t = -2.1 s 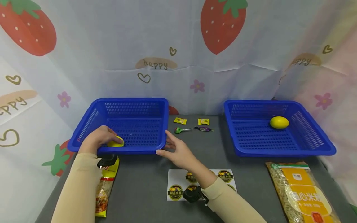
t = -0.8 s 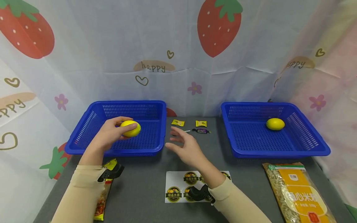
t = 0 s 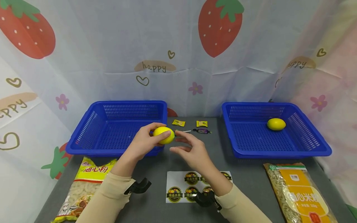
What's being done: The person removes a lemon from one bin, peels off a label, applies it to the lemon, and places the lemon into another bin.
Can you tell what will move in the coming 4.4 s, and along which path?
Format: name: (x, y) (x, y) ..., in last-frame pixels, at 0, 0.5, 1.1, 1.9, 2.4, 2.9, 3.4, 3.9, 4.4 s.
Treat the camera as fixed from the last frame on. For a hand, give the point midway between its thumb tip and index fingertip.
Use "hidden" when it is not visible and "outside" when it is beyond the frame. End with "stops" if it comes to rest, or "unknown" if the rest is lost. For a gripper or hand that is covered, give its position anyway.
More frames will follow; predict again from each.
yellow lemon: (164, 135) (178, 140) (194, 142) (199, 148) stops
left hand: (168, 128) (179, 132) (188, 138) (193, 145) (192, 145) (191, 147) (187, 162) (187, 164) (190, 166)
right hand: (171, 138) (182, 138) (196, 138) (200, 143) (200, 145) (201, 144) (200, 155) (200, 174) (198, 171)

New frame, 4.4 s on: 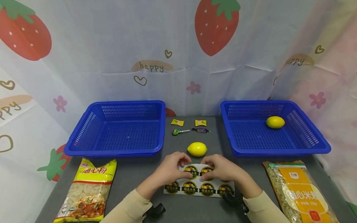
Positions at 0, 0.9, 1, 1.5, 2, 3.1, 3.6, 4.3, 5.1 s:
round black and gold sticker: (191, 172) (188, 167) (188, 167) (188, 168) (186, 165) (187, 165) (185, 159) stops
left hand: (189, 165) (188, 161) (188, 160) (187, 162) (185, 158) (185, 158) (183, 153) (183, 152) (186, 151)
right hand: (196, 170) (195, 164) (195, 164) (194, 165) (197, 166) (195, 164) (195, 142) (193, 143) (192, 144)

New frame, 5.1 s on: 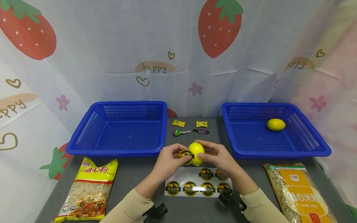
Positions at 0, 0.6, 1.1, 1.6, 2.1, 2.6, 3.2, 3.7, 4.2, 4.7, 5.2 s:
round black and gold sticker: (186, 157) (186, 156) (186, 155) (189, 155) (189, 155) (194, 153) (197, 155) (196, 156) (197, 155) (193, 157) (191, 149)
right hand: (193, 145) (193, 145) (193, 145) (192, 145) (191, 146) (195, 145) (197, 146) (196, 146) (197, 145) (195, 147) (211, 145)

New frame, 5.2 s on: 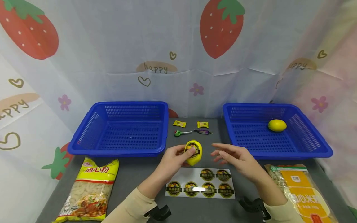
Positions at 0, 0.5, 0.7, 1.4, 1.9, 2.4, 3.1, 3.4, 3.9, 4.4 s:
yellow lemon: (193, 153) (196, 155) (197, 155) (201, 155) (212, 152) (232, 147) (245, 138) (249, 137) (258, 139) (268, 129)
round black and gold sticker: (192, 149) (196, 156) (197, 156) (201, 156) (213, 151) (233, 144) (248, 135) (251, 134) hidden hidden
left hand: (192, 146) (194, 147) (195, 148) (198, 147) (208, 145) (227, 141) (239, 133) stops
right hand: (212, 146) (248, 137) (265, 134) (315, 138) (312, 141) stops

